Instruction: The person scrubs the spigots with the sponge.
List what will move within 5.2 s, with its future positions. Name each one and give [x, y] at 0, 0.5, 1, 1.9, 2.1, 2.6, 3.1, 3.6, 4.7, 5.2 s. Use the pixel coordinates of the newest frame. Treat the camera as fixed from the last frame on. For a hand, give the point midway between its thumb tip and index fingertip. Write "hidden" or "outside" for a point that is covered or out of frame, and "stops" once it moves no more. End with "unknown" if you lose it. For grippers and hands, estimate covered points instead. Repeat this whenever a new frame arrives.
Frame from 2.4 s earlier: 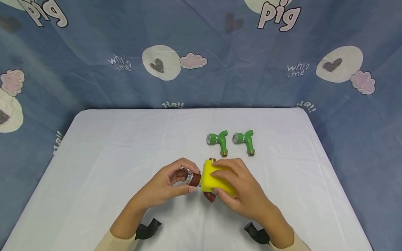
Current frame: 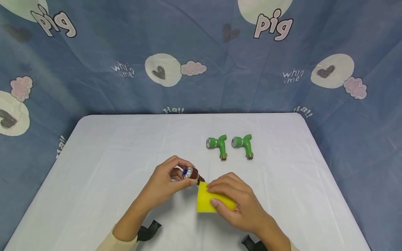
brown spigot: [194, 174] [190, 176] [190, 177] [195, 176] [196, 175] [195, 170] [190, 168] [193, 172] [185, 167] [187, 166]
yellow sponge: [213, 199] [204, 202] [209, 191] [208, 192] [210, 192] [206, 191] [218, 182] [212, 185] [206, 190] [209, 187]
left hand: [189, 175] [184, 175] [184, 174] [182, 169] [182, 167] [179, 164] [175, 161] [182, 166] [171, 160] [172, 161]
right hand: [202, 194] [194, 202] [199, 193] [200, 194] [202, 193] [199, 189] [210, 180] [203, 180] [196, 189] [197, 188]

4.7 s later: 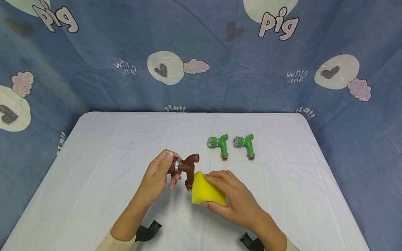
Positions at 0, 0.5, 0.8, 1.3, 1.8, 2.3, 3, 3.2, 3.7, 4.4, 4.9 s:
brown spigot: [187, 167] [189, 166] [187, 163] [189, 168] [191, 161] [191, 150] [193, 144] [194, 143] stops
yellow sponge: [208, 190] [210, 187] [204, 196] [204, 195] [216, 189] [218, 189] [219, 190] [219, 190] [220, 192] [243, 187] [268, 192]
left hand: [172, 159] [173, 160] [172, 158] [175, 162] [179, 159] [180, 146] [179, 140] [179, 138] [181, 135] [175, 153] [183, 169]
right hand: [198, 188] [199, 188] [194, 193] [195, 192] [206, 188] [208, 188] [209, 188] unknown

